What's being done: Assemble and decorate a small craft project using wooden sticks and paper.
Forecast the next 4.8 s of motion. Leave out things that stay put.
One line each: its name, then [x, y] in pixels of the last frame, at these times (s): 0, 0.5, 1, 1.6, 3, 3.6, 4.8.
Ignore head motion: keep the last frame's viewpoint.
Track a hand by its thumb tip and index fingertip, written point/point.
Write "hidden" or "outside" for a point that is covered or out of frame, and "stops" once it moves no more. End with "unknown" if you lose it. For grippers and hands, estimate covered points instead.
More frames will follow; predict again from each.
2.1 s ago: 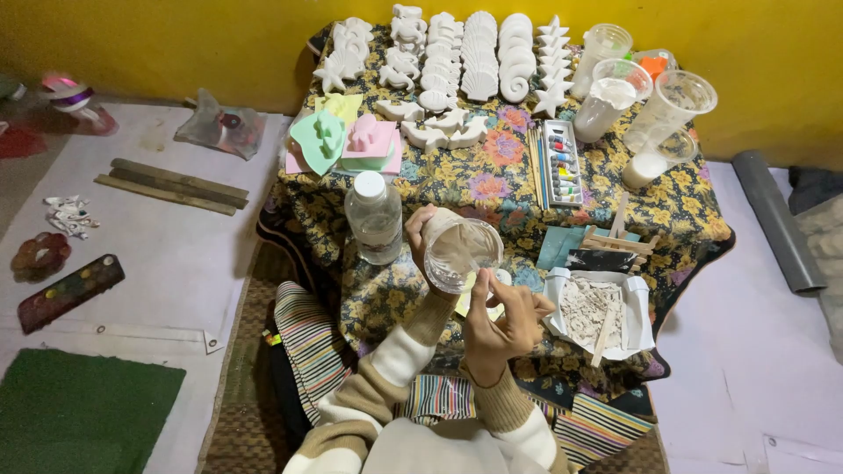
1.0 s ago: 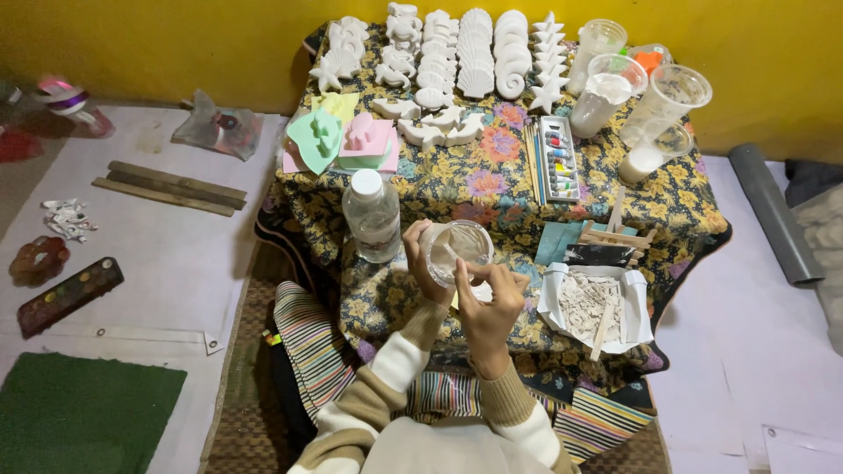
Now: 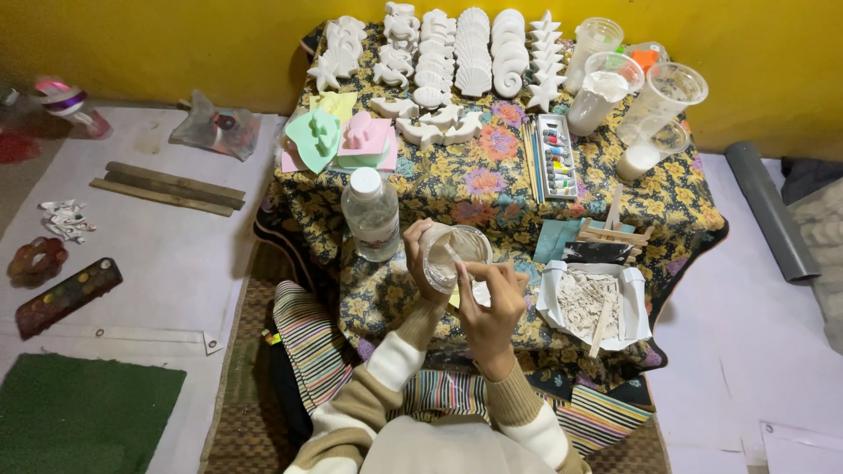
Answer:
clear plastic cup of plaster mix: [456, 258] [453, 257] [450, 257] [452, 258] [463, 261] [469, 263] [473, 266]
clear plastic spoon: [456, 257] [451, 268] [448, 271] [459, 272] [478, 273] [489, 291] [515, 295]
left hand: [467, 257]/[430, 228] [458, 275]/[431, 222] [454, 252]/[432, 218] [454, 235]/[436, 215] [451, 243]/[453, 222] [451, 243]/[461, 227] [440, 236]/[464, 234]
right hand: [463, 265]/[460, 272] [454, 276]/[456, 281] [456, 277]/[455, 282] [470, 275]/[468, 281] [480, 270]/[478, 278] [508, 304]/[505, 314] [540, 308]/[536, 314]

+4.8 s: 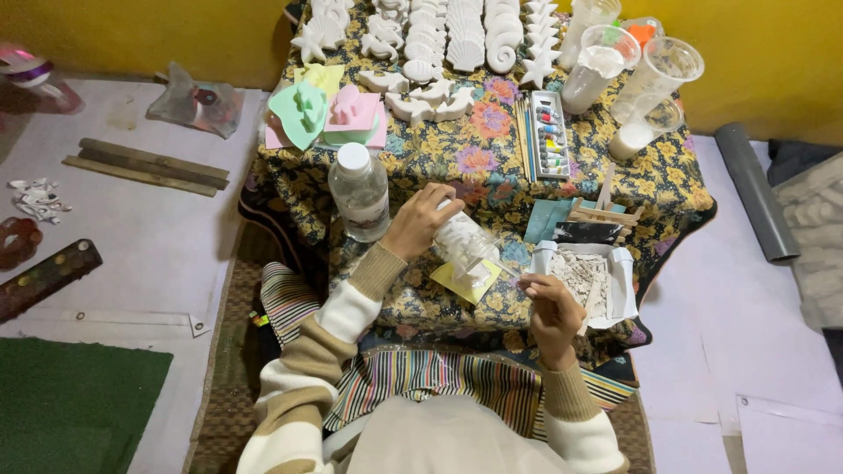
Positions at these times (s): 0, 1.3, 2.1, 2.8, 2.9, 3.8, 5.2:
clear plastic cup of plaster mix: [465, 242] [437, 230] [422, 234] stops
clear plastic spoon: [507, 270] [519, 284] [516, 288] [497, 299] [497, 301] [513, 275] [428, 252]
left hand: [432, 212]/[456, 209] [444, 258]/[427, 226] [436, 266]/[393, 237] [448, 289]/[442, 279] [446, 289]/[441, 279] [443, 291]/[439, 282] [444, 288]/[437, 274]
right hand: [532, 282]/[528, 288] [570, 308]/[566, 315] [545, 317]/[547, 326] [512, 337]/[511, 344] [513, 341]/[510, 345] [537, 310]/[538, 317] [491, 269]/[489, 258]

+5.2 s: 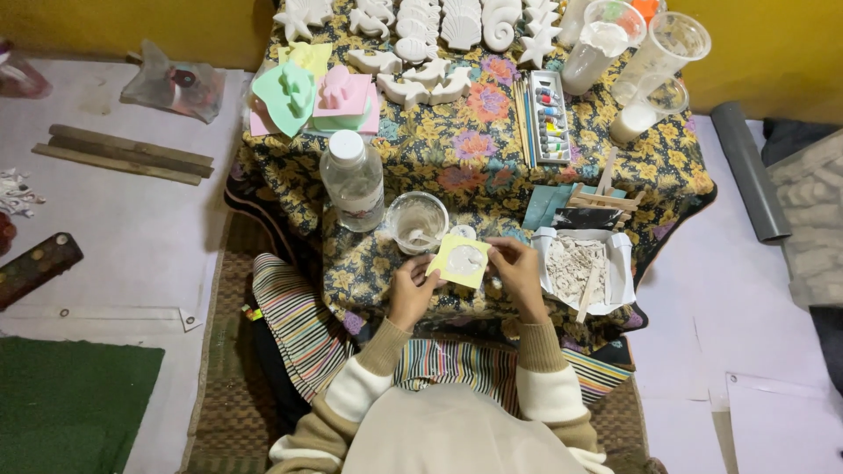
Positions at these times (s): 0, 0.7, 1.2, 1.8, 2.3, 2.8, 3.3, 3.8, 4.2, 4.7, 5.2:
left hand: [440, 271]/[433, 257] [434, 270]/[422, 255] [433, 269]/[423, 256] [432, 269]/[422, 258] [434, 271]/[421, 259] [434, 271]/[423, 257] [436, 273]/[427, 259] [441, 279]/[429, 264] [435, 272]/[428, 266] [440, 271]/[438, 267] [443, 275]/[443, 279]
right hand: [488, 251]/[486, 240] [485, 254]/[486, 244] [485, 253]/[483, 242] [491, 257]/[489, 245] [489, 258]/[489, 245] [495, 258]/[496, 249] [487, 258]/[485, 247] [481, 251]/[480, 235] [483, 270]/[479, 256] [484, 260]/[481, 244] [495, 253]/[497, 232]

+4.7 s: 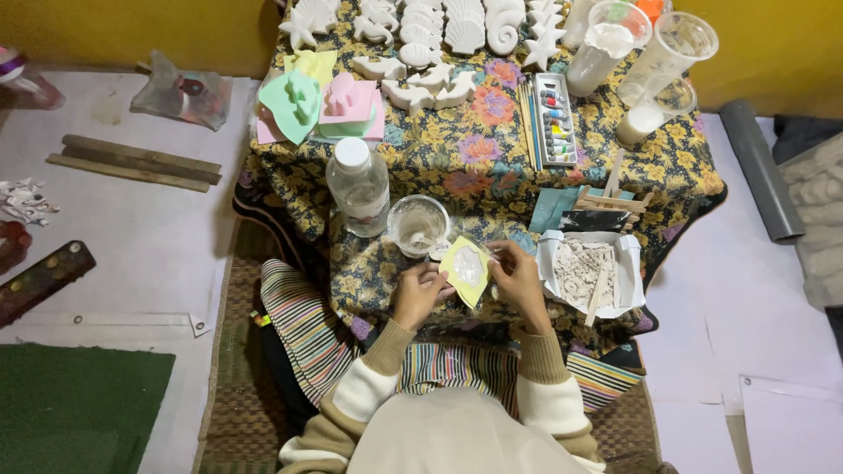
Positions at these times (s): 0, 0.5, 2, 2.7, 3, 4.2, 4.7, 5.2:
left hand: [446, 274]/[444, 269] [448, 277]/[449, 281] [457, 277]/[453, 277] [454, 280]/[453, 278] [452, 286]/[452, 286] [456, 288]/[458, 288] [455, 279]/[454, 278] [450, 282]/[454, 280]
right hand: [489, 262]/[487, 246] [500, 255]/[502, 234] [494, 262]/[492, 240] [507, 259]/[508, 240] [504, 252]/[509, 231] [495, 263]/[497, 238] stops

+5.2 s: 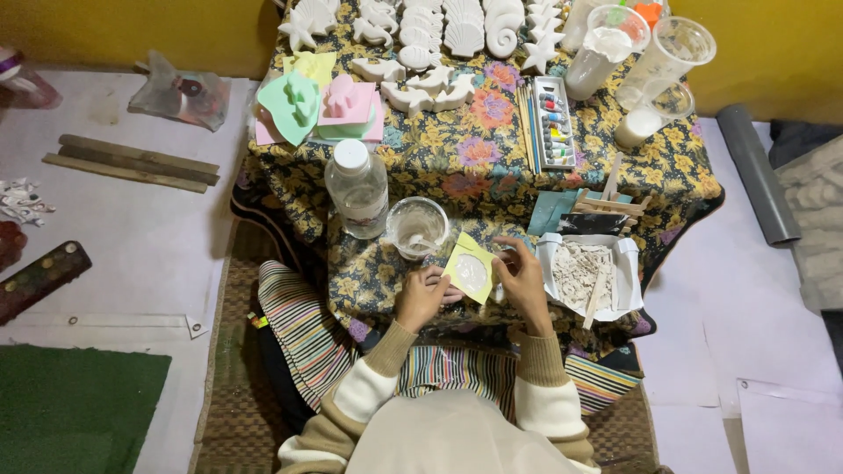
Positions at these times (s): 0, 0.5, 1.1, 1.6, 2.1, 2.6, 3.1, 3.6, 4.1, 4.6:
clear plastic cup of plaster mix: [418, 228] [418, 228] [418, 228] [418, 228] [418, 228] [418, 228] [418, 228] [418, 228] [419, 229] [437, 239]
clear plastic spoon: [424, 241] [424, 241] [424, 241] [424, 241] [424, 241] [424, 241] [424, 241] [424, 241] [434, 240] [468, 244]
left hand: [449, 283]/[452, 281] [446, 281]/[447, 277] [446, 280]/[445, 275] [443, 276]/[446, 273] [444, 278]/[443, 276] [442, 279]/[444, 276] [456, 286]/[450, 285] [443, 283]/[442, 280] [426, 267]/[388, 240] [438, 246]/[415, 219]
right hand: [495, 262]/[495, 239] [492, 263]/[490, 245] [490, 261]/[491, 239] [485, 260]/[490, 241] [489, 262]/[489, 244] [486, 262]/[485, 244] [490, 260]/[488, 243] [488, 261]/[481, 245] [459, 257]/[456, 232] [504, 267]/[498, 269]

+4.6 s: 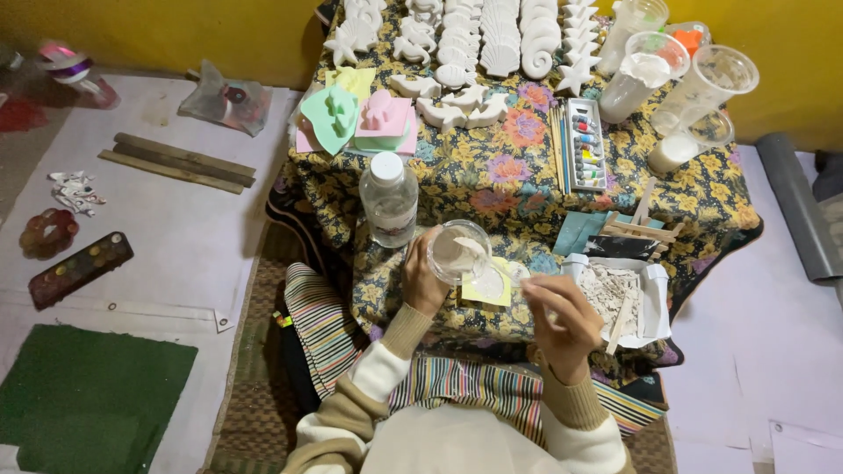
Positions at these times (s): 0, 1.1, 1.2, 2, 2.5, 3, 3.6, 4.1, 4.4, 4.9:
clear plastic cup of plaster mix: [458, 252] [456, 228] stops
clear plastic spoon: [490, 259] [518, 288] stops
left hand: [459, 258]/[439, 231] [447, 290]/[441, 277] [446, 291]/[442, 278] stops
right hand: [525, 285]/[520, 287] [544, 303]/[542, 299] stops

